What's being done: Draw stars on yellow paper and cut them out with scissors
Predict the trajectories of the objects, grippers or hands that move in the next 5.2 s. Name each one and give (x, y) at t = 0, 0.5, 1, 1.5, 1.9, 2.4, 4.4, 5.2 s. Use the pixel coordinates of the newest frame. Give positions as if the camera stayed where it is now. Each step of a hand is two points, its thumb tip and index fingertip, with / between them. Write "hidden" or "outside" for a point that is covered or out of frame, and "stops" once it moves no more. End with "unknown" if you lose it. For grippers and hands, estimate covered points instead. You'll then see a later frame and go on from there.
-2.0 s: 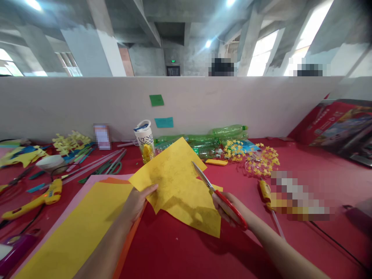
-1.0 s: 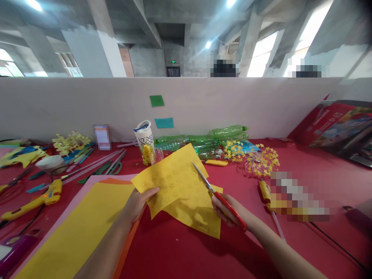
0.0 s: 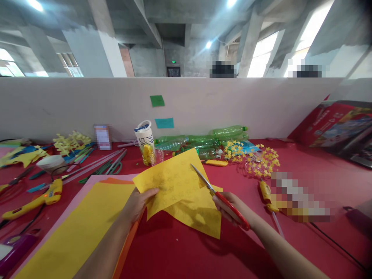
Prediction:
red-handled scissors: (220, 196) (219, 196) (220, 197) (218, 197) (217, 197) (217, 198) (224, 192) (228, 191)
yellow paper with drawn stars: (171, 181) (173, 183) (173, 184) (176, 187) (176, 187) (178, 190) (192, 193) (189, 203)
left hand: (158, 189)/(158, 180) (159, 190)/(160, 184) (158, 190)/(159, 183) (161, 192)/(162, 186) (163, 193)/(164, 186) (167, 195)/(167, 188) (172, 195)/(175, 196) (171, 195)/(174, 189)

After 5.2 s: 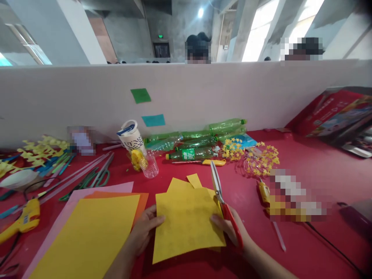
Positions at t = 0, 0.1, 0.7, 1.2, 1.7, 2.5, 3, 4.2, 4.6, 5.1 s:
red-handled scissors: (229, 204) (230, 204) (225, 207) (223, 208) (224, 212) (215, 225) (214, 225) (213, 225) stops
yellow paper with drawn stars: (187, 222) (187, 218) (189, 221) (184, 223) (192, 230) (147, 190) (148, 191) (154, 194) (156, 195) (158, 195)
left hand: (166, 216)/(169, 205) (167, 214)/(169, 203) (167, 217)/(171, 204) (173, 218)/(178, 208) (181, 234)/(186, 219) (149, 204)/(149, 196) (152, 206)/(154, 196) (154, 207)/(156, 195) (156, 208)/(159, 198) (156, 208)/(158, 195)

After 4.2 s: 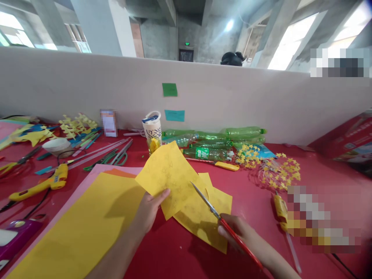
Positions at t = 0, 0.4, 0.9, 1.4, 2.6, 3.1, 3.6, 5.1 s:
red-handled scissors: (223, 222) (223, 221) (222, 222) (221, 221) (219, 222) (217, 218) (214, 215) (211, 212)
yellow paper with drawn stars: (170, 178) (171, 180) (172, 181) (175, 184) (180, 189) (182, 195) (179, 191) (182, 199)
left hand: (169, 189)/(170, 180) (171, 191)/(172, 184) (170, 191)/(172, 181) (175, 193)/(177, 188) (178, 198)/(182, 193) (178, 200)/(182, 197) (177, 199)/(182, 192) (174, 194)/(178, 188)
right hand: (216, 230)/(228, 236) (216, 227)/(228, 237) (213, 224)/(224, 236) (213, 229)/(223, 236) (211, 220)/(220, 237) (213, 224)/(215, 231) (207, 214)/(215, 228) (205, 213)/(212, 227)

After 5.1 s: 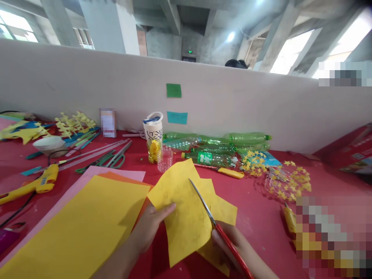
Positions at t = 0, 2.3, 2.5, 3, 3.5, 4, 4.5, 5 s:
red-handled scissors: (217, 227) hidden (219, 225) (228, 223) (222, 229) (220, 229) stops
yellow paper with drawn stars: (183, 209) (192, 230) (192, 230) (192, 218) (155, 178) (162, 182) stops
left hand: (175, 203)/(179, 196) (187, 219)/(192, 214) (187, 218)/(192, 214) (189, 224)/(193, 214) (161, 190)/(151, 201) (164, 192)/(158, 203) (164, 192)/(158, 203) (165, 193)/(163, 201)

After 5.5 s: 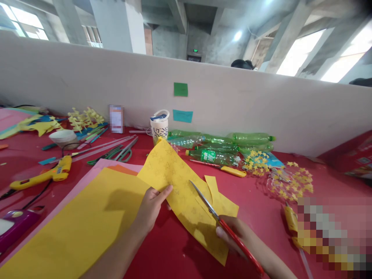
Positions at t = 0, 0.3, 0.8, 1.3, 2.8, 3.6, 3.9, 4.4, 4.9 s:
yellow paper with drawn stars: (170, 177) (171, 178) (176, 183) (177, 184) (183, 190) (184, 190) (186, 195) (187, 195) (189, 203)
left hand: (174, 187)/(172, 199) (173, 187)/(171, 198) (173, 190)/(167, 198) (175, 188)/(172, 196) (180, 193)/(183, 200) (173, 186)/(179, 184) (178, 190)/(184, 189) (178, 190)/(184, 190) (182, 195)/(189, 196)
right hand: (214, 230)/(225, 239) (212, 226)/(225, 237) (214, 234)/(223, 240) (208, 228)/(221, 237) (210, 231)/(221, 239) (208, 228)/(221, 238) (209, 232)/(221, 241) (208, 224)/(218, 240) (211, 225)/(219, 239)

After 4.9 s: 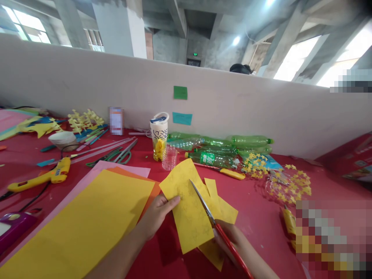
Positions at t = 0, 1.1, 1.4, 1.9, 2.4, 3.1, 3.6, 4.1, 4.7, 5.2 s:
red-handled scissors: (217, 226) (216, 226) (216, 227) (215, 227) (215, 227) (215, 226) (216, 226) (223, 224) (230, 209) (226, 224)
yellow paper with drawn stars: (188, 205) (191, 216) (190, 216) (190, 220) (191, 224) (192, 227) (191, 228) (199, 224) (183, 181) (165, 172)
right hand: (210, 228)/(217, 243) (206, 228)/(209, 240) (206, 230)/(214, 244) (206, 230)/(217, 246) (207, 229)/(218, 243) (206, 226)/(217, 244) (207, 225)/(218, 243) (212, 231)/(221, 236) (220, 214)/(229, 218) (219, 229)/(234, 235)

